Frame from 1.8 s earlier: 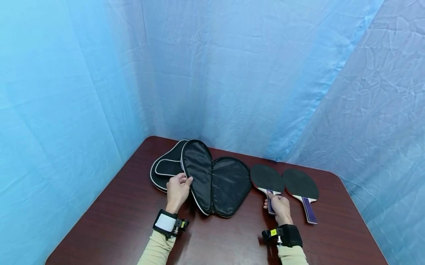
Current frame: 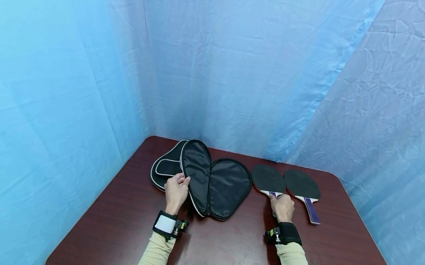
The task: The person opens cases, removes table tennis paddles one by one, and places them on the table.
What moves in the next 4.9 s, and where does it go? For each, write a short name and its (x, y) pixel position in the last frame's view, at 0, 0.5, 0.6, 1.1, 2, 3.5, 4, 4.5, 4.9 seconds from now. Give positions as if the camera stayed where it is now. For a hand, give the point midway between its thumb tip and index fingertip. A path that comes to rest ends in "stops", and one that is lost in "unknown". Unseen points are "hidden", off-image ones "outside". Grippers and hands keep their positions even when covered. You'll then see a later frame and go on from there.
purple paddle case: (212, 182) (213, 182) (213, 182) (213, 182) (217, 178) (222, 177) stops
left hand: (189, 174) (190, 174) (190, 174) (193, 174) (200, 172) (205, 174) (206, 175) (207, 176) (212, 181)
right hand: (274, 200) (275, 200) (275, 198) (254, 186) (201, 191) (222, 183) (232, 181) (239, 183) (239, 183)

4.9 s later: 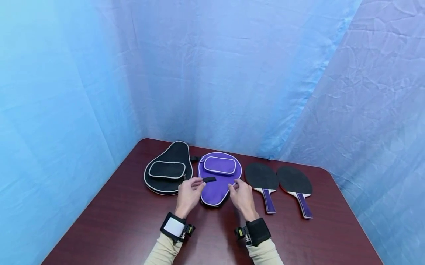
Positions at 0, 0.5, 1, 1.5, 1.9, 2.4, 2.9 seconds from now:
left hand: (206, 181) (216, 189) (219, 197) (220, 194) (221, 191) (221, 190) (216, 186)
right hand: (232, 182) (237, 182) (238, 183) (239, 185) (240, 185) (237, 187) (228, 188)

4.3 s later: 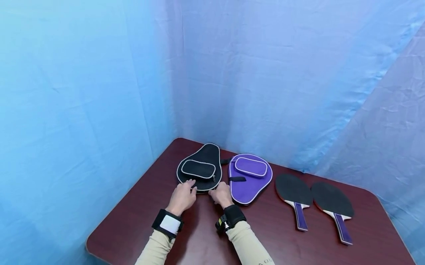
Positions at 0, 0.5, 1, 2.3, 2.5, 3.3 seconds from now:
left hand: (197, 183) (200, 183) (203, 190) (204, 195) (202, 196) (197, 188)
right hand: (213, 193) (217, 195) (224, 197) (208, 204) (203, 202) (204, 204)

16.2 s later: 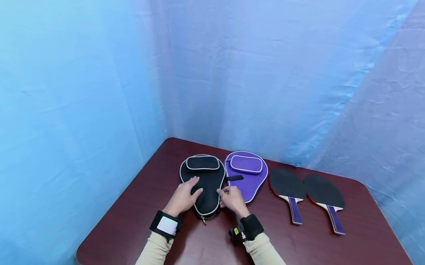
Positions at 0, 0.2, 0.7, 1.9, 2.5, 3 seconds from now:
black paddle case with white piping: (203, 182) (203, 181) (203, 182) (192, 183) (185, 183) (185, 182)
left hand: (202, 183) (196, 181) (193, 179) (174, 172) (167, 183) (168, 182)
right hand: (220, 193) (218, 192) (217, 187) (181, 190) (174, 196) (185, 189)

